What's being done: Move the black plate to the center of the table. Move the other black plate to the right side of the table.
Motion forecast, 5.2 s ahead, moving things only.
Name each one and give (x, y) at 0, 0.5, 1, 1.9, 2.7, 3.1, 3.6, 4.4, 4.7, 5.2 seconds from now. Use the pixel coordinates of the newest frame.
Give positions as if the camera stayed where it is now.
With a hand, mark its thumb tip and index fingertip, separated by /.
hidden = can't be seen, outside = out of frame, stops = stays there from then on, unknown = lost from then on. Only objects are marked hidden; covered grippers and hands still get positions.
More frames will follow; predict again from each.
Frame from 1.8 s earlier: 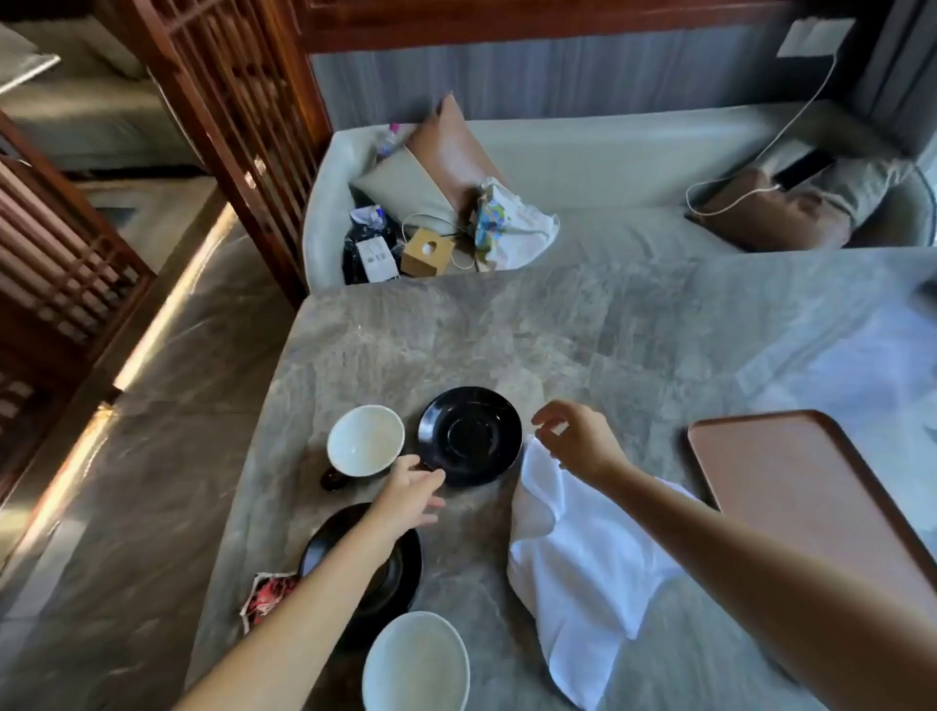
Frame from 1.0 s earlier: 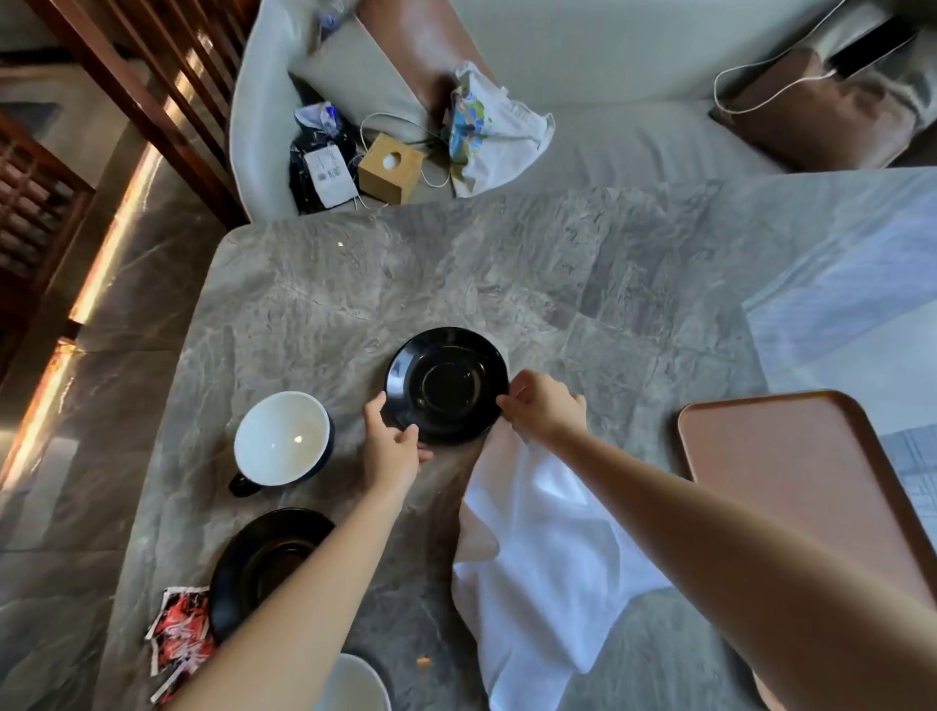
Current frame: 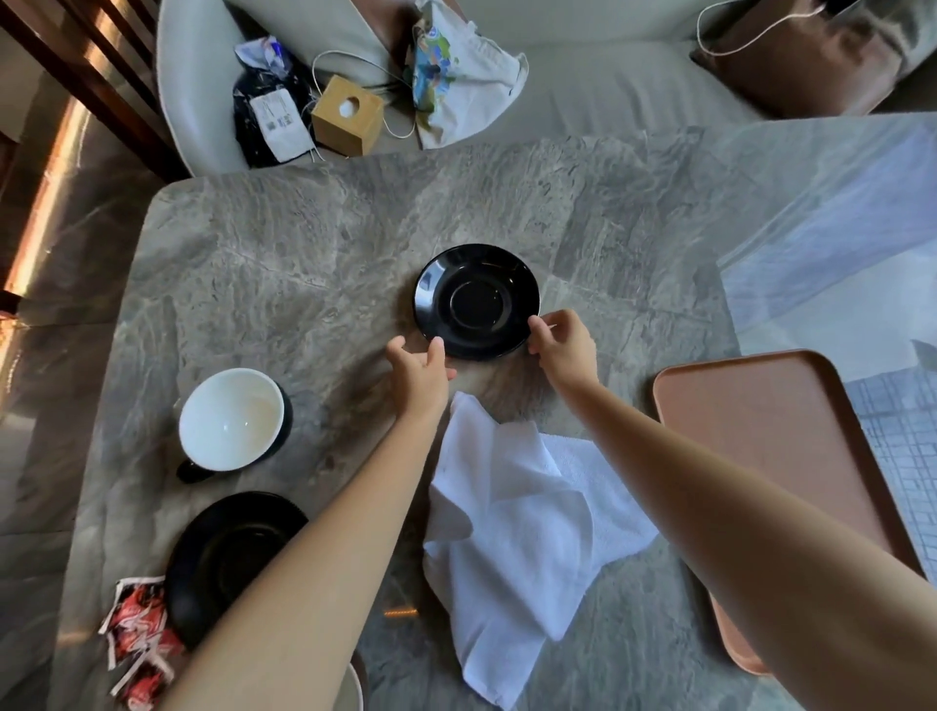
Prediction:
matte black saucer: (231, 557) (231, 557) (248, 571) (261, 564) outside outside outside outside outside outside
white towel: (520, 535) (520, 535) (520, 535) (520, 535) (520, 535) (520, 535) (520, 535) (516, 500) (502, 499) (486, 501)
left hand: (434, 342)/(404, 339) (215, 528)/(219, 506) (179, 587)/(175, 554) (205, 559)/(214, 535) outside outside outside (435, 696)/(438, 685) outside/(435, 705) outside/(431, 704)
right hand: (533, 316)/(537, 328) (551, 431)/(533, 436) (336, 582)/(335, 563) (345, 525)/(352, 525) (613, 701)/outside outside (570, 664)/(566, 671) (542, 610)/(545, 594) (506, 574)/(501, 568) (461, 549)/(467, 563)

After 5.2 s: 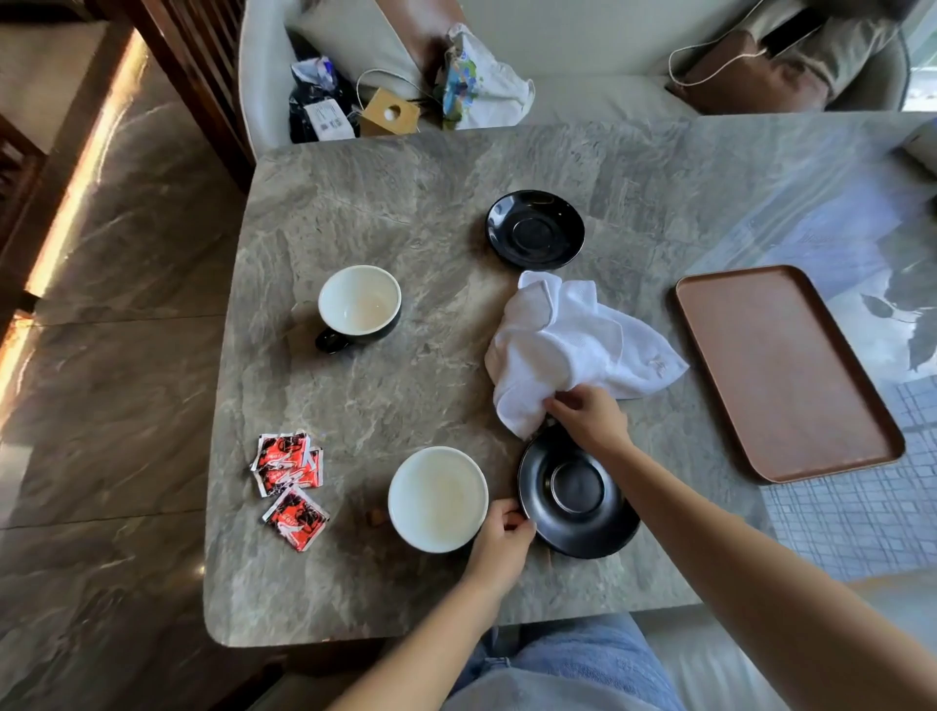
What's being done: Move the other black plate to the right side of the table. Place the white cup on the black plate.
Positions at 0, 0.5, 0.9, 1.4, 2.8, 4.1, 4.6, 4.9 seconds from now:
matte black saucer: (577, 490) (557, 468) stops
white cup with brown handle: (438, 498) (438, 498) (438, 498) (444, 488) (588, 495) stops
white cup with black exterior: (360, 302) (360, 302) (360, 302) (360, 302) (360, 302) (360, 302) (363, 302) (410, 265)
left hand: (533, 519)/(533, 508) (499, 547)/(507, 548) (411, 522)/(395, 514) (411, 499)/(404, 490) (558, 502)/(534, 495) (344, 332)/(342, 345) (350, 322)/(335, 325) (390, 283)/(382, 283)
right hand: (544, 398)/(549, 411) (535, 424)/(547, 432) (510, 436)/(506, 436) (475, 478)/(459, 449) (622, 492)/(597, 460) (440, 324)/(439, 318) (390, 304)/(394, 300) (441, 273)/(438, 268)

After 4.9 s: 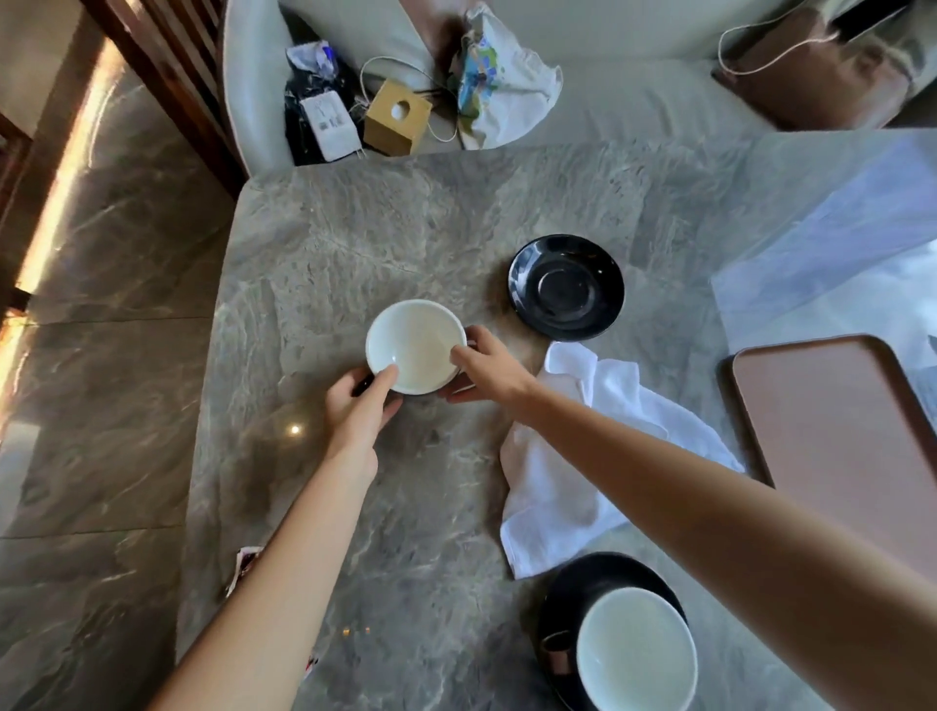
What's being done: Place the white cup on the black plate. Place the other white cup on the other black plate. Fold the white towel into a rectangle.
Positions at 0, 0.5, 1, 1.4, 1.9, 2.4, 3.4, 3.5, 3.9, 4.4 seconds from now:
white cup with black exterior: (416, 346) (574, 278) stops
white towel: (578, 469) (578, 469) (578, 469) (578, 469) (578, 469) (587, 478) (836, 371) (905, 371) (611, 367) (380, 323)
left hand: (392, 369)/(383, 362) (548, 286)/(534, 297) (555, 284)/(539, 315) (539, 277)/(508, 280) (560, 414)/(545, 392) (518, 476)/(518, 458) (683, 491)/(679, 493) (668, 474)/(658, 458) (344, 317)/(353, 304) (156, 321)/(182, 356)
right hand: (453, 355)/(450, 343) (606, 301)/(591, 286) (605, 302)/(590, 293) (599, 281)/(588, 278) (627, 327)/(614, 317) (583, 415)/(563, 416) outside outside (874, 111)/(879, 84) (597, 214)/(586, 249)

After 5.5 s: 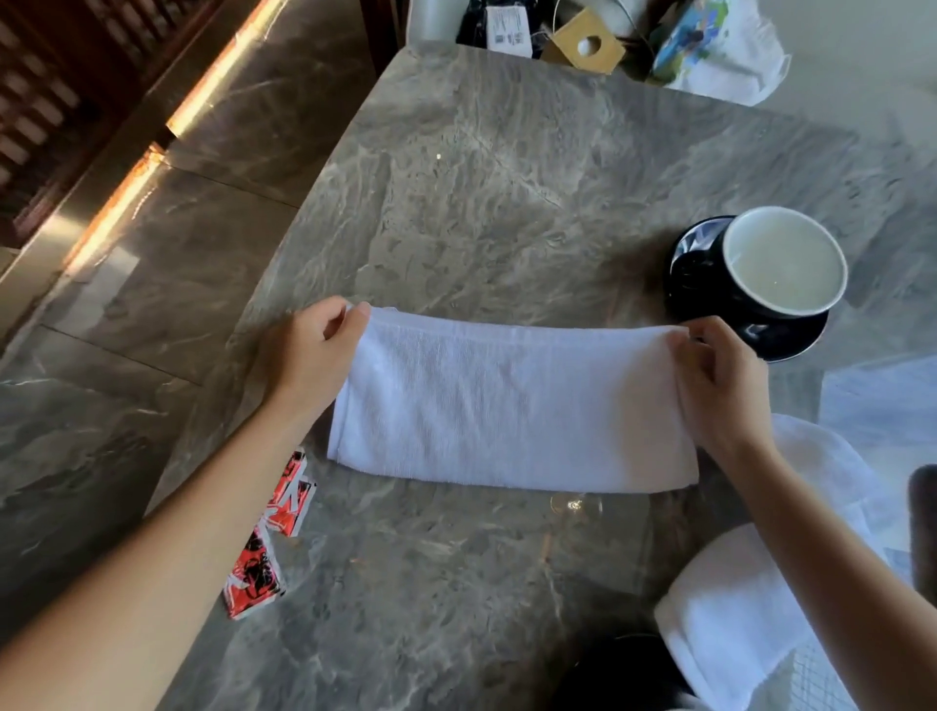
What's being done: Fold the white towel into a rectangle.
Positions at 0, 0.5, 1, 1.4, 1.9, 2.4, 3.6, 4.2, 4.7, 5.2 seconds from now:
white towel: (512, 406) (507, 407) (505, 404) (509, 403) (506, 404) (508, 391) (505, 392) (506, 391) (507, 386) (508, 380)
left hand: (362, 305)/(339, 344) (432, 386)/(433, 335) (484, 429)/(474, 353) (461, 447)/(442, 351) (466, 436)/(443, 340) (447, 529)/(440, 428) (498, 404)/(464, 347) (431, 546)/(435, 537) (429, 504)/(436, 498) (435, 517)/(445, 504)
right hand: (680, 338)/(678, 349) (575, 383)/(577, 334) (493, 416)/(504, 343) (565, 420)/(564, 350) (589, 415)/(575, 398) (494, 346)/(512, 301) (483, 402)/(498, 337) (566, 577)/(564, 535) (574, 509)/(571, 505) (578, 473)/(577, 490)

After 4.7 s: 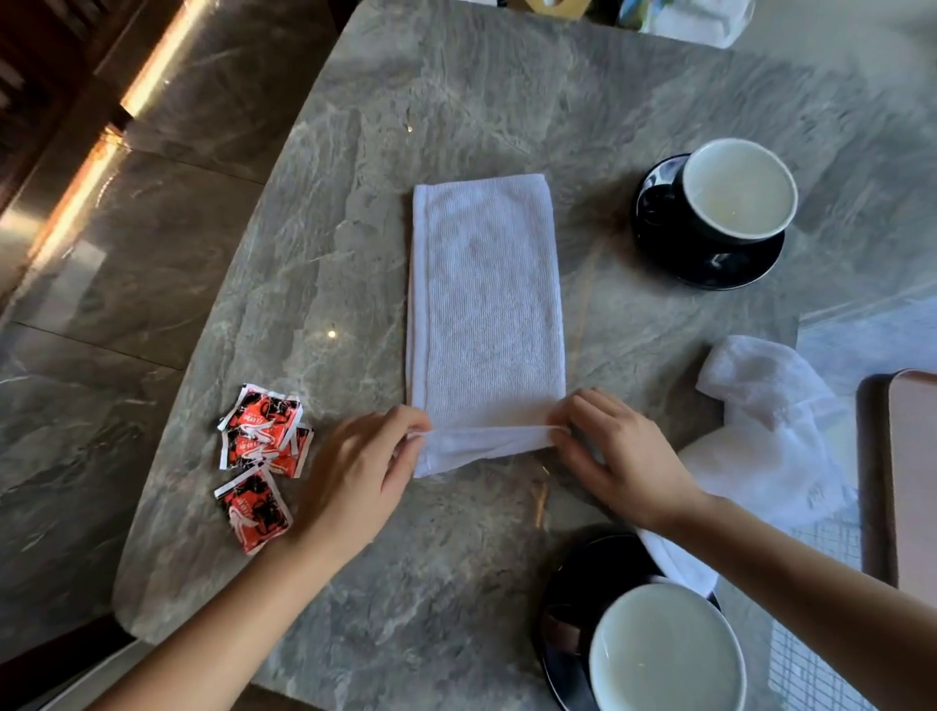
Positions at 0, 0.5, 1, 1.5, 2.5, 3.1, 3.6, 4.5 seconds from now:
white towel: (486, 323) (486, 318) (482, 303) (477, 416) (482, 399) (480, 401) (483, 402) (488, 406)
left hand: (420, 435)/(426, 430) (427, 448)/(436, 436) (416, 367)/(413, 353) (431, 373)/(435, 354) (434, 330)/(430, 324) (463, 391)/(473, 337) (465, 414)/(460, 345) (465, 419)/(464, 366)
right hand: (554, 429)/(552, 429) (556, 396)/(556, 411) (569, 338)/(564, 368) (552, 366)/(541, 386) (556, 346)/(569, 330) (476, 424)/(486, 351) (486, 450)/(517, 351) (512, 445)/(522, 360)

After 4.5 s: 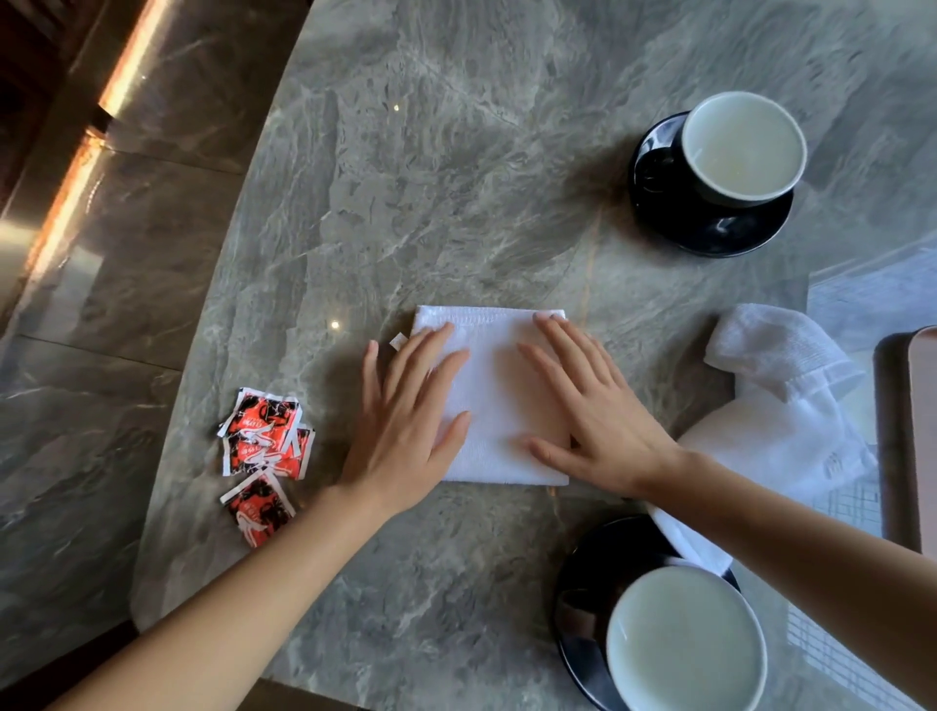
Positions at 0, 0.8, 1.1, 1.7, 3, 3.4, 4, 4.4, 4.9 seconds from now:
white towel: (489, 396) (495, 373) (548, 409) (549, 422) (549, 418) (543, 412) (551, 404) (558, 422) (671, 370)
left hand: (467, 408)/(463, 354) (476, 463)/(481, 428) (546, 456)/(529, 469) (533, 458)/(542, 459) (533, 447)/(526, 406) (584, 545)/(585, 451) (594, 506)/(602, 448) (536, 390)/(496, 353) (658, 345)/(643, 332)
right hand: (518, 432)/(523, 344) (581, 364)/(563, 350) (581, 315)/(562, 301) (544, 328)/(527, 319) (524, 296)/(516, 250) (496, 304)/(507, 247) (540, 266)/(539, 243) (595, 394)/(592, 390) (680, 352)/(654, 323)

